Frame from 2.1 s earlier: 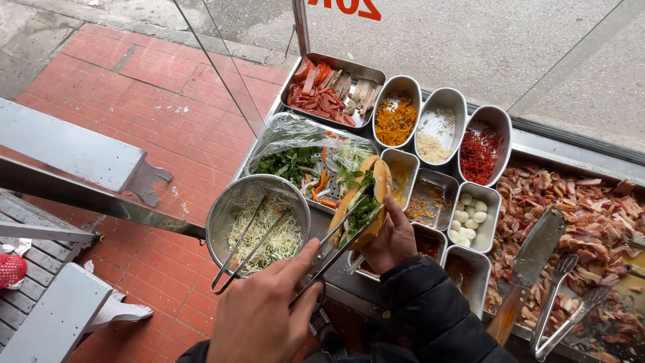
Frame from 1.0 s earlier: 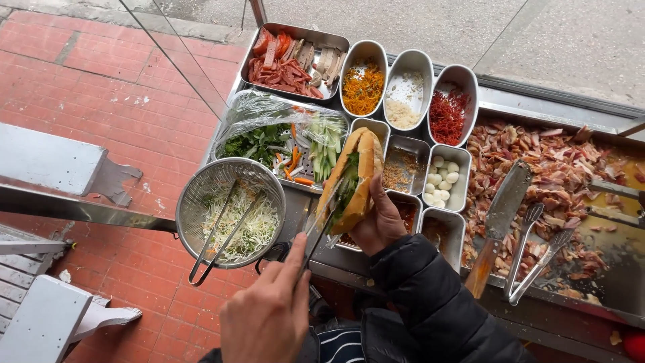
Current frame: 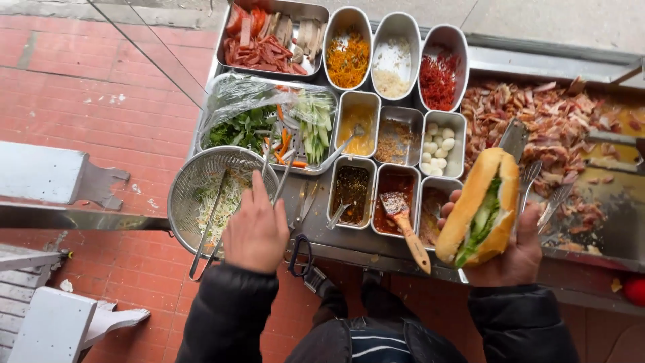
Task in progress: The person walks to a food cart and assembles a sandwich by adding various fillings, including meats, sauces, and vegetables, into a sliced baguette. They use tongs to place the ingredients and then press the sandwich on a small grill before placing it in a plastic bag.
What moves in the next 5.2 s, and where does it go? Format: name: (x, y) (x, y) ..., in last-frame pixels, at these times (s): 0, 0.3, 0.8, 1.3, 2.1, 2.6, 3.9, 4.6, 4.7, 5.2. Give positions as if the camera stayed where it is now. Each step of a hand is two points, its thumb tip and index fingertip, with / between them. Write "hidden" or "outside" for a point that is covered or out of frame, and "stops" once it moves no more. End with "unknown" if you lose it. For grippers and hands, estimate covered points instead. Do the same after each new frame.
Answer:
baguette sandwich: (481, 209) (505, 197) (529, 202) (483, 204) (432, 191) (396, 175) (366, 61) (360, 57) (357, 57) (339, 68)
plain narrow metal tongs: (276, 173) (297, 106) (313, 128) (309, 136) (298, 125) (286, 112) (284, 62) (275, 32) (280, 24) (316, 45)
left hand: (281, 200)/(254, 170) (298, 131)/(274, 108) (325, 169)/(304, 145) (354, 262)/(340, 236) (310, 157)/(285, 126) (287, 146)/(263, 121) (271, 87)/(271, 66) (261, 48)/(270, 38) (259, 44)/(266, 36) (301, 84)/(302, 66)
right hand: (538, 211)/(473, 176) (554, 190)/(487, 173) (581, 197)/(519, 182) (533, 198)/(465, 177) (459, 188)/(420, 160) (414, 166)/(405, 152) (380, 39)/(374, 55) (372, 41)/(381, 44) (367, 42)/(373, 43) (353, 54)/(350, 64)

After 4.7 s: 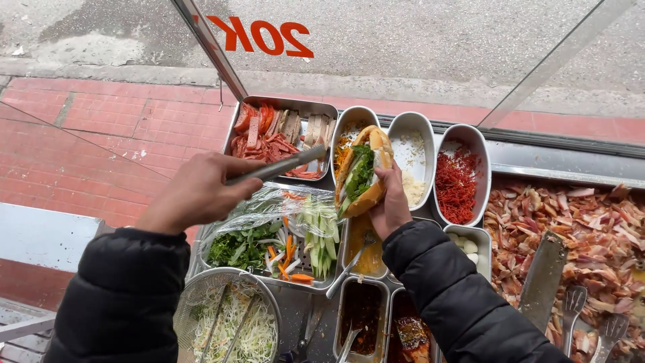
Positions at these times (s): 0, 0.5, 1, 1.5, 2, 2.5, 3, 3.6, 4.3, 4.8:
baguette sandwich: (364, 172) (345, 185) (360, 180) (365, 173) (357, 177) (349, 186) (362, 182) (359, 183) (356, 183) (354, 181)
plain narrow metal tongs: (277, 168) (317, 187) (283, 167) (280, 159) (313, 223) (315, 230) (288, 151) (291, 155) (290, 166) (279, 175)
left hand: (255, 188)/(265, 169) (300, 222)/(303, 196) (274, 178)/(271, 173) (272, 170)/(275, 159) (301, 256)/(294, 216) (303, 266)/(300, 229) (287, 169)/(282, 157) (286, 173)/(285, 158) (267, 185)/(276, 175) (261, 194)/(271, 174)
right hand: (374, 166)/(382, 152) (359, 178)/(357, 174) (377, 168)/(368, 168) (380, 163)/(374, 159) (378, 175)/(363, 166) (368, 186)/(354, 175) (379, 174)/(368, 173) (375, 176)/(366, 175) (372, 175)/(362, 175) (365, 179)/(361, 162)

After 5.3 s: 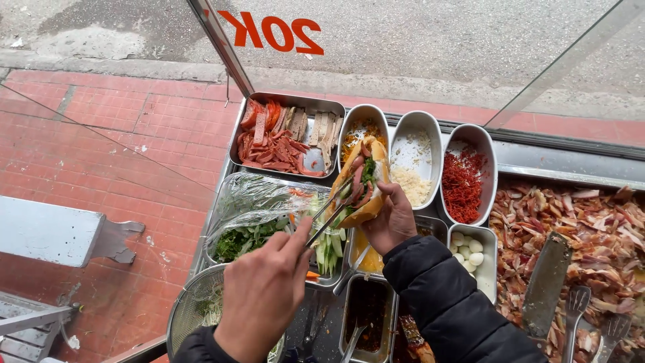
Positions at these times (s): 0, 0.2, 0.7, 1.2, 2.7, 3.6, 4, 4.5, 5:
baguette sandwich: (360, 183) (350, 193) (338, 232) (357, 248) (488, 323) outside outside outside outside
plain narrow metal tongs: (326, 215) (330, 227) (318, 240) (331, 312) (311, 249) (311, 249) (311, 249) (311, 249) hidden
slotted-tip metal tongs: (589, 335) (589, 335) (589, 335) (589, 335) (589, 335) (589, 335) (558, 314) outside outside
left hand: (314, 255)/(307, 216) (313, 274)/(314, 235) (313, 289)/(300, 250) outside/(310, 325) (261, 325)/(233, 292) outside outside/(572, 324) outside outside
right hand: (378, 183)/(361, 173) (362, 199)/(354, 164) (350, 248)/(354, 198) (387, 247)/(362, 218) (549, 328)/(486, 291) outside outside outside outside

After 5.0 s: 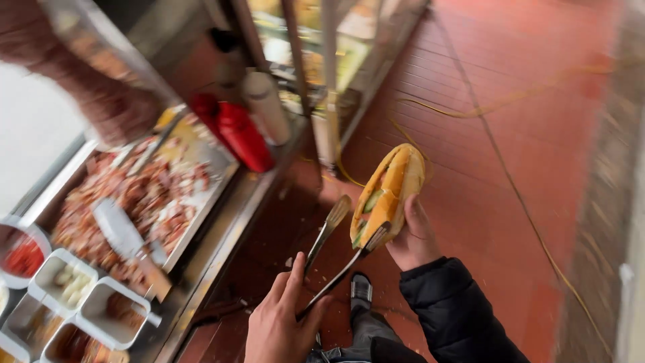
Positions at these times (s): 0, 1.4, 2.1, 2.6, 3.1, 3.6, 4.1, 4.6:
baguette sandwich: (388, 196) outside outside outside outside outside hidden hidden
slotted-tip metal tongs: (333, 260) outside outside outside outside outside outside outside
left hand: (330, 300)/(300, 251) outside outside outside outside outside outside outside
right hand: (413, 196)/(388, 171) outside outside outside outside outside outside outside

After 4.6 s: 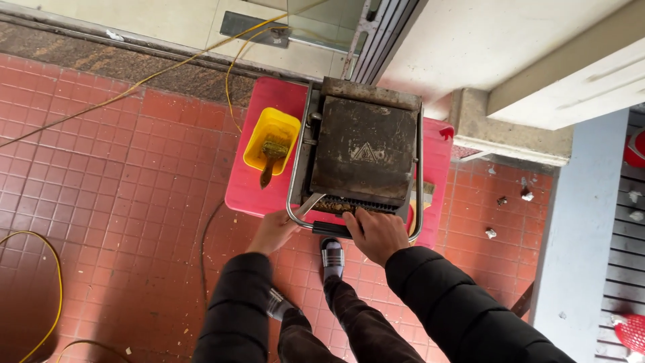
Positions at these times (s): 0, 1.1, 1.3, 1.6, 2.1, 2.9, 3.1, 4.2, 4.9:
slotted-tip metal tongs: (307, 206) outside outside outside outside stops
left hand: (304, 218)/(304, 212) outside outside outside outside outside unknown
right hand: (347, 216)/(364, 231) outside outside outside outside unknown

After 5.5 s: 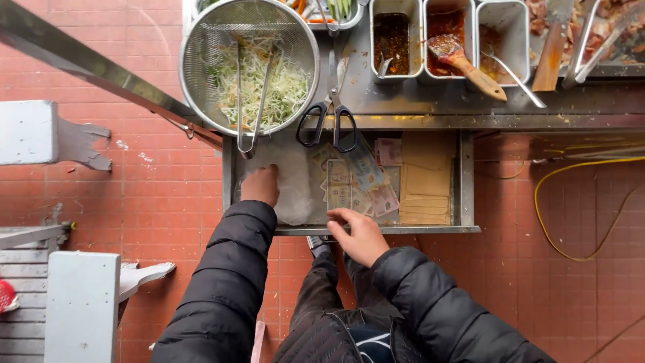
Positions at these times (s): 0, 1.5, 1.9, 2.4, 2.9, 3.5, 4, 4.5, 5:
clear plastic bag: (279, 184) (348, 300) (377, 344) (413, 354) (465, 307) (364, 222) (372, 219) (443, 244) (414, 212)
left hand: (273, 184)/(274, 172) (343, 260)/(335, 237) (344, 270)/(350, 276) (324, 255)/(326, 234) (298, 178)/(287, 162) (350, 236)/(345, 201) (320, 222)/(326, 180) (389, 221)/(417, 164) (346, 226)/(368, 170)
right hand: (331, 221)/(328, 213) (347, 250)/(348, 252) (390, 279)/(383, 290) (436, 280)/(422, 284) (504, 285)/(485, 272) (368, 219)/(367, 221) (405, 215)/(415, 215) (403, 214)/(416, 206) (426, 191)/(433, 178)

